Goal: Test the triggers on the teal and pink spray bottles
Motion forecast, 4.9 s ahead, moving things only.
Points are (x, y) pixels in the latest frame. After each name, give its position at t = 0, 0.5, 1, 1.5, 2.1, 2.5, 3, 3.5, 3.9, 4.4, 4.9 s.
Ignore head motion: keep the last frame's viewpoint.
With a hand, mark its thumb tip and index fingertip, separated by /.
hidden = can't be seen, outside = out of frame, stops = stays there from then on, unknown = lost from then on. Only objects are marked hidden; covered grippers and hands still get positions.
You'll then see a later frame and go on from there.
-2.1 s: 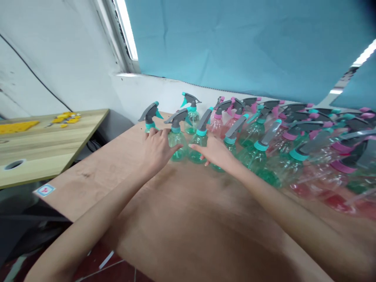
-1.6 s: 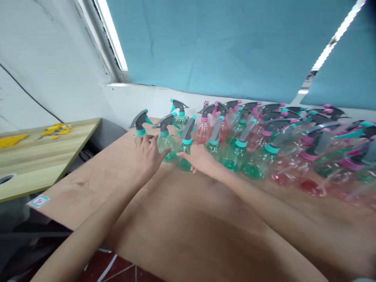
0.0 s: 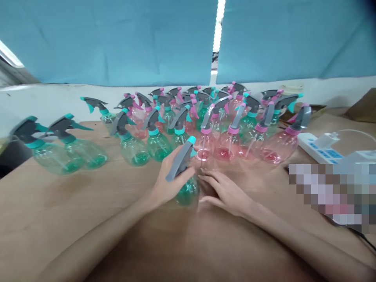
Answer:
teal spray bottle with grey trigger head: (185, 179) (180, 175) stops
right hand: (201, 201)/(198, 177) (207, 190)/(201, 175) stops

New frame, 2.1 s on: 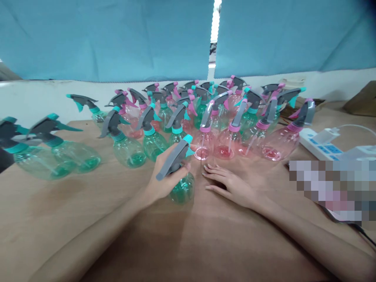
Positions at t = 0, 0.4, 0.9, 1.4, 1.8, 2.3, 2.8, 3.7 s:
left hand: (191, 164)/(190, 155) (191, 165)/(191, 153) (190, 164)/(190, 152) (189, 165)/(190, 155) (187, 167)/(189, 159) (185, 167)/(182, 165) (187, 164)/(189, 151) (186, 166)/(193, 149)

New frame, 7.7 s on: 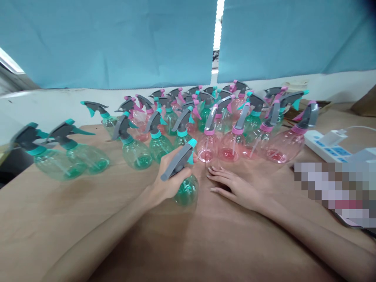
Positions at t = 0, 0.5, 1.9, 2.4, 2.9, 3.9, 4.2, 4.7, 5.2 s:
teal spray bottle with grey trigger head: (184, 179) (185, 178) (185, 178) hidden hidden (185, 180) (181, 183) (103, 189) (100, 166)
left hand: (189, 170)/(194, 164) (191, 166)/(190, 164) (195, 168)/(196, 152) unknown
right hand: (214, 191)/(206, 177) (213, 191)/(206, 176) (213, 191)/(205, 177) (214, 191)/(205, 177) (213, 191)/(205, 177) (213, 190)/(205, 177) (206, 195)/(202, 175) (146, 173)/(147, 163) (123, 165)/(138, 140)

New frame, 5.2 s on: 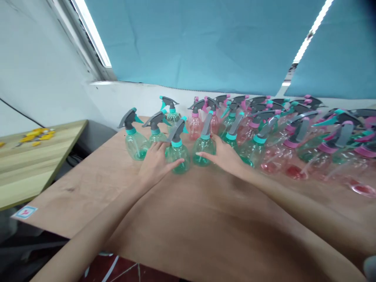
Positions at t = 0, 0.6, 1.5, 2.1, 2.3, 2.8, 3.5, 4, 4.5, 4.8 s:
teal spray bottle with grey trigger head: (177, 150) (180, 143) (180, 136) stops
teal spray bottle with grey trigger head: (205, 144) (205, 144) (211, 169) (263, 191) (277, 191) (290, 180) (297, 177) (296, 178) stops
left hand: (183, 159)/(173, 146) (183, 150)/(175, 142) (209, 174)/(200, 155) (284, 186)/(288, 169) (300, 185)/(306, 167) (303, 173)/(309, 161) (312, 172)/(311, 163) (311, 170)/(311, 165) (303, 169)/(312, 166) (300, 170)/(304, 170)
right hand: (199, 153)/(210, 133) (197, 151)/(209, 140) (206, 179)/(215, 162) (249, 208)/(257, 190) (269, 217)/(267, 187) (291, 203)/(278, 182) (294, 200)/(281, 183) stops

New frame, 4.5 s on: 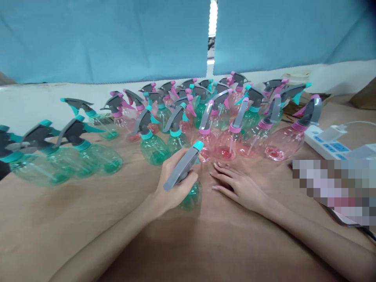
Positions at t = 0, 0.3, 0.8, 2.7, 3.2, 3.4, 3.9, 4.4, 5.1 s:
left hand: (193, 171)/(198, 167) (192, 172)/(191, 173) (195, 170)/(195, 167) (196, 169)/(197, 165) unknown

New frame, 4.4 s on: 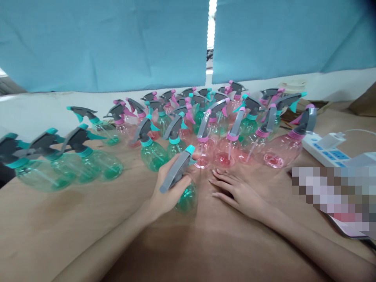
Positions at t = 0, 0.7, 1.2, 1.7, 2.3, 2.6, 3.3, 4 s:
left hand: (191, 175)/(197, 163) (199, 177)/(197, 159) (201, 183)/(196, 157) (196, 178)/(195, 160) (196, 174)/(192, 169) (191, 172)/(197, 157) (193, 173)/(197, 157) (191, 175)/(194, 165)

